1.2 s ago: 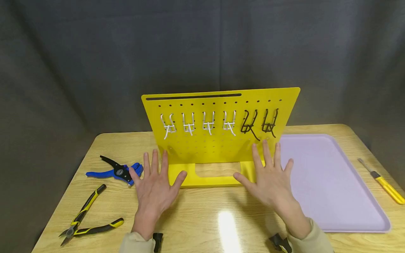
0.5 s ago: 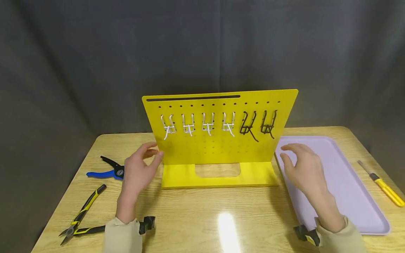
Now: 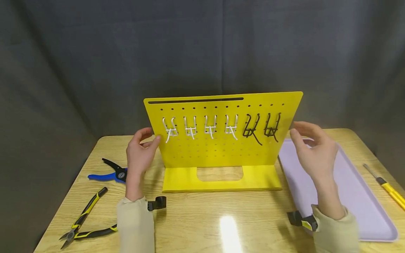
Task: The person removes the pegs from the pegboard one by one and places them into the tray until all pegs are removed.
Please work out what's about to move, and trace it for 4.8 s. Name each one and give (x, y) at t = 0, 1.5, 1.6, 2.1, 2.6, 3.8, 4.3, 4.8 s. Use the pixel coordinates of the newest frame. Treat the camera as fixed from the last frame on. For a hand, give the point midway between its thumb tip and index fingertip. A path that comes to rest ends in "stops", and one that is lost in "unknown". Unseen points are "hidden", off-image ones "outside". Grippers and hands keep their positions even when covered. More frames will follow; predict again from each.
black wire peg hook: (271, 129) (271, 129) (271, 128) (272, 128) (272, 128) (312, 131) (304, 142) (299, 150)
right hand: (292, 128) (271, 137) (270, 138) (271, 138) (274, 138) (316, 139) (308, 143) (301, 146)

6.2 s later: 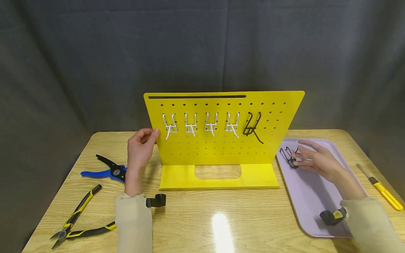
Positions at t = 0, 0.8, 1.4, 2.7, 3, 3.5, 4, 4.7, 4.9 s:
black wire peg hook: (251, 127) (251, 127) (251, 127) (252, 130) (254, 128) (272, 128) (291, 126) (317, 129) (319, 134)
right hand: (292, 144) (297, 126) (262, 139) (257, 140) (261, 138) (282, 137) (302, 131) (324, 131) (326, 134)

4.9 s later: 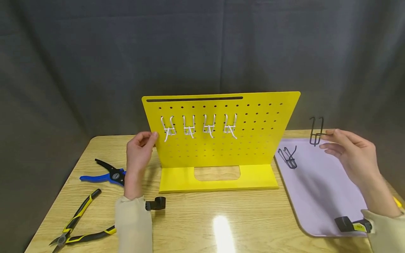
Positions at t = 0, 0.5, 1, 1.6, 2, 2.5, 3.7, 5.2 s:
black wire peg hook: (316, 134) (311, 147) (308, 157) stops
right hand: (323, 133) (315, 141) (312, 147) (310, 147) (315, 136) (288, 134) (232, 138) (229, 137)

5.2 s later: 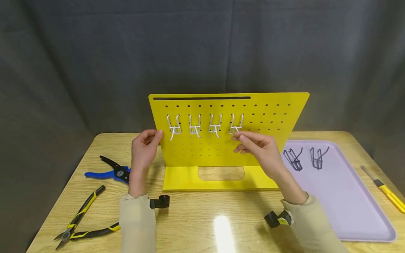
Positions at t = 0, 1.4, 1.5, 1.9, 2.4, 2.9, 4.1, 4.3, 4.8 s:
white wire peg hook: (236, 126) (257, 138) (260, 140) (277, 148) (296, 160) (306, 178) stops
right hand: (235, 137) (259, 141) (262, 143) (280, 150) (298, 158) (305, 171) (305, 171) (305, 169) (304, 157)

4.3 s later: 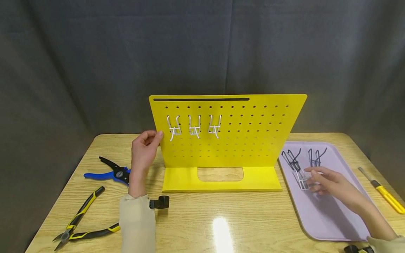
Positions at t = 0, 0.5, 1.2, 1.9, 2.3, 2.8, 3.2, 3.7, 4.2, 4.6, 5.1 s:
white wire peg hook: (215, 126) (215, 126) (215, 126) (215, 126) (215, 126) (215, 126) (215, 127) (215, 127) (215, 127) (217, 127) (233, 135)
right hand: (303, 170) (302, 157) (267, 148) (239, 141) (225, 136) (214, 134) (214, 135) (215, 136) (216, 137) (218, 139) (234, 145)

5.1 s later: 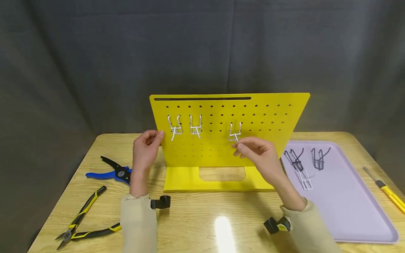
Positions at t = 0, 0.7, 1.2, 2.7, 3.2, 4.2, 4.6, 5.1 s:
white wire peg hook: (235, 134) (263, 142) (296, 146) (326, 183) stops
right hand: (236, 144) (263, 149) (293, 151) (326, 173) (324, 172) (316, 150) (271, 150) (237, 147)

